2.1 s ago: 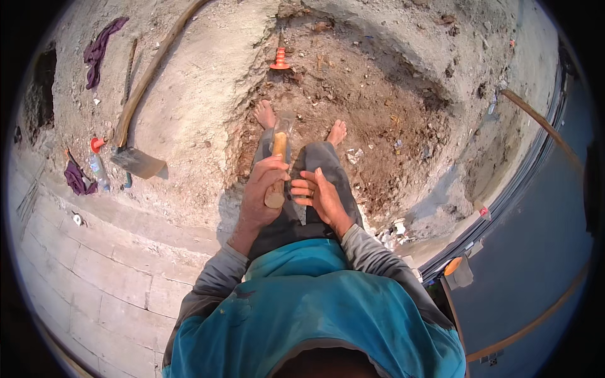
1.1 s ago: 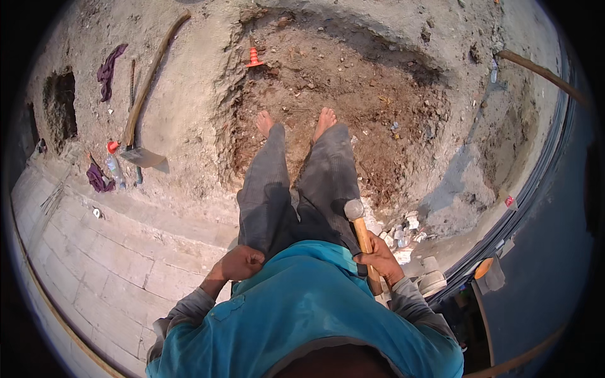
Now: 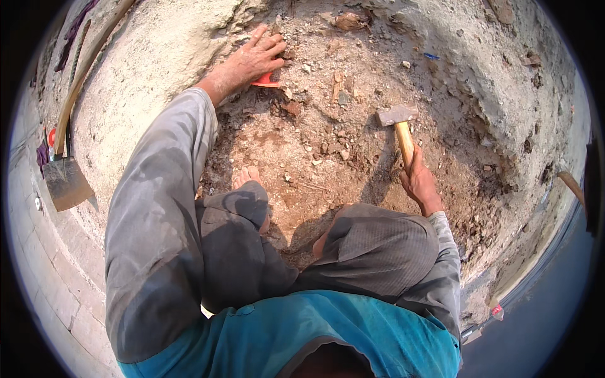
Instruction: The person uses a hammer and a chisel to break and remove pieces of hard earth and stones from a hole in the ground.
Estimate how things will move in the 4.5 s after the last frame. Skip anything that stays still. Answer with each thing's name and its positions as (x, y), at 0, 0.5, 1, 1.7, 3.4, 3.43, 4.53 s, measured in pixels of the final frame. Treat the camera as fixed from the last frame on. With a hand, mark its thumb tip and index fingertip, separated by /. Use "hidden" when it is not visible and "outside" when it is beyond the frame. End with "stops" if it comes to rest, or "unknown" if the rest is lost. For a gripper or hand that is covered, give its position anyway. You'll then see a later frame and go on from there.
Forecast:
wooden-handled club hammer: (404, 137) (395, 141) (419, 157) (417, 72) (379, 105) (381, 113) (475, 101)
chisel with orange hand guard: (268, 64) (320, 124) (308, 40) (324, 51) (319, 74) (313, 99) (333, 54)
left hand: (259, 64)/(280, 57) (325, 138)/(334, 113) (323, 53)/(324, 38) (341, 65)/(341, 41) (333, 90)/(333, 66) (325, 112)/(325, 92) (347, 62)/(352, 43)
right hand: (405, 170)/(417, 143) (384, 153)/(384, 148) (400, 178)/(409, 163) (385, 89)/(401, 72) (363, 119)/(371, 119) (365, 122)/(372, 122) (424, 98)/(439, 82)

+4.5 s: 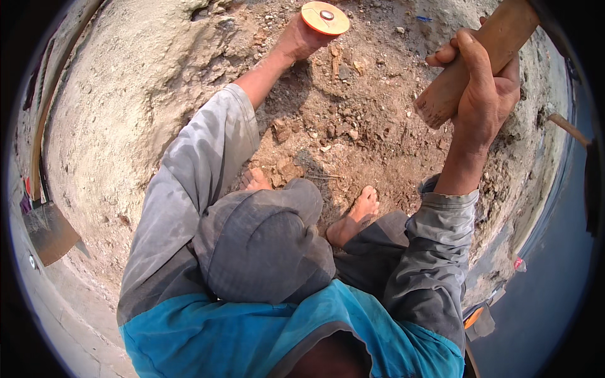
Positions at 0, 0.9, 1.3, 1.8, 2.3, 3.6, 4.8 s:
wooden-handled club hammer: (501, 38) (379, 54) (364, 57) (380, 105) (538, 50) (411, 54) (388, 113)
chisel with orange hand guard: (318, 29) (316, 39) (316, 45) (299, 92) (334, 33) (344, 42) (331, 38)
left hand: (335, 34)/(336, 15) (336, 48)/(330, 26) (327, 57)/(323, 36) (315, 103)/(320, 85) (363, 42)/(360, 20) (360, 51)/(355, 36) (347, 48)/(343, 37)
right hand: (457, 39)/(459, 25) (372, 69)/(378, 52) (360, 73)/(368, 59) (369, 112)/(369, 111) (508, 57)/(510, 46) (400, 48)/(404, 42) (376, 117)/(378, 113)

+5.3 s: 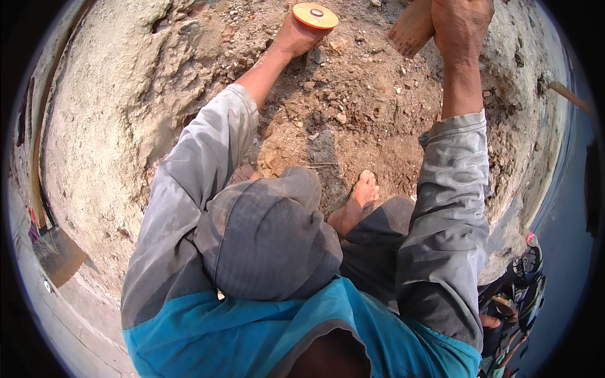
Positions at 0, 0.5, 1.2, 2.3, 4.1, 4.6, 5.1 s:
wooden-handled club hammer: (421, 21) (403, 23) (385, 103) (370, 37) outside outside outside
chisel with orange hand guard: (311, 26) (316, 36) (282, 77) (248, 50) (244, 4) (224, 26) (230, 19)
left hand: (335, 31)/(329, 17) (335, 42)/(329, 29) (303, 92)/(305, 67) (273, 43)/(266, 37) outside (245, 16)/(238, 8) (248, 14)/(235, 0)
right hand: outside (382, 10)/(390, 8) (375, 110)/(375, 99) (356, 61)/(362, 47) unknown

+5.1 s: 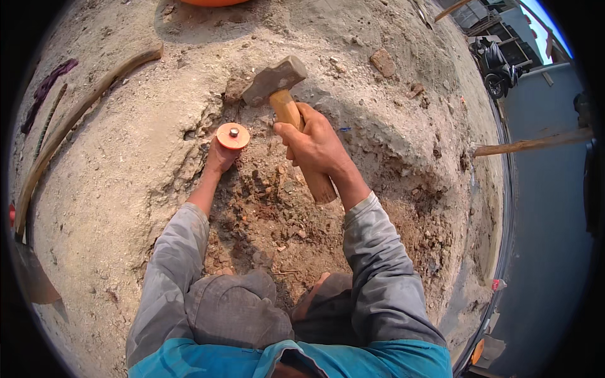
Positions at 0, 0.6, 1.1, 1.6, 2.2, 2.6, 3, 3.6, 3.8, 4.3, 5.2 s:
wooden-handled club hammer: (288, 115) (307, 127) (286, 160) (303, 193) (299, 140) (308, 138) (293, 176) (291, 211) (294, 211) (293, 215) (301, 168)
chisel with orange hand guard: (231, 145) (232, 144) (228, 162) (253, 186) (239, 142) (236, 151) (229, 186) (248, 189) (271, 238) (253, 203) (209, 138)
left hand: (244, 145)/(236, 130) (247, 147)/(240, 131) (243, 160)/(236, 145) (269, 193)/(266, 177) (253, 146)/(246, 132) (249, 153)/(244, 139) (241, 184)/(238, 170) (267, 196)/(261, 183) (283, 246)/(282, 230) (267, 209)/(262, 199) (222, 140)/(218, 130)
right hand: (279, 126)/(284, 117) (293, 87)/(300, 86) (277, 168)/(283, 165) (295, 199)/(300, 196) (278, 121)/(283, 118) (287, 94)/(295, 95) (287, 186)/(291, 179) (287, 222)/(290, 215) (291, 221)/(290, 212) (286, 221)/(287, 215) (291, 181)/(294, 160)

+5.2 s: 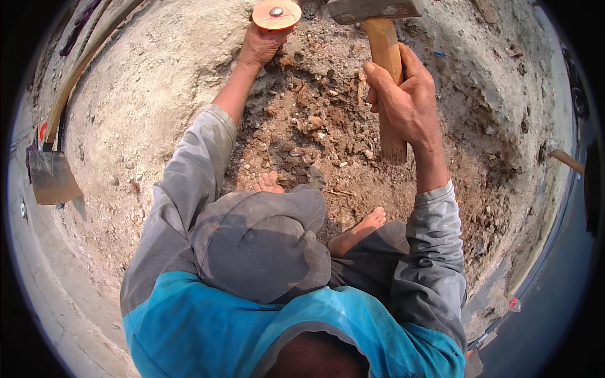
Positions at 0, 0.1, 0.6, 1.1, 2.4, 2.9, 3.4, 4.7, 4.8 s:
wooden-handled club hammer: (385, 57) (411, 23) (373, 19) (359, 74) (355, 73) (348, 82) (372, 109) (372, 54) (329, 55)
chisel with orange hand guard: (274, 25) (275, 27) (281, 37) (305, 81) (305, 65) (302, 63) (318, 115) (290, 49) (287, 54)
left hand: (290, 27)/(286, 17) (291, 29)/(287, 18) (295, 39)/(288, 25) (323, 85)/(318, 67) (331, 58)/(316, 43) (327, 64)/(315, 49) (333, 127)/(331, 111) (305, 51)/(298, 36) (307, 54)/(299, 39)
right hand: (370, 67)/(378, 48) (384, 5)/outside outside (344, 78)/(349, 71) (341, 83)/(351, 75) (338, 90)/(350, 75) (361, 110)/(366, 107) (354, 7)/(363, 5) (328, 53)/(335, 48)

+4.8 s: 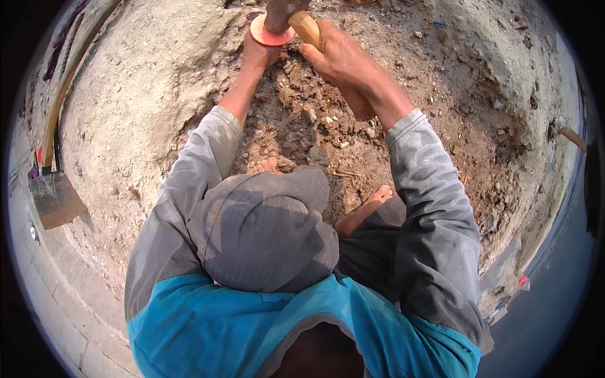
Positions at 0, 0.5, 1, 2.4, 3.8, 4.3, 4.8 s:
wooden-handled club hammer: (312, 36) (373, 95) (364, 101) (360, 103) outside outside outside
chisel with orange hand guard: (270, 39) (331, 153) (318, 137) outside (320, 2) (320, 4) (313, 14)
left hand: (291, 36)/(281, 21) (340, 160)/(340, 148) (333, 158)/(339, 124) (335, 5)/outside (308, 18)/outside (310, 22)/outside (327, 24)/(324, 1)
right hand: (310, 34)/(319, 28) (363, 100)/(369, 99) (360, 108)/(369, 93) (361, 118)/(373, 107) unknown

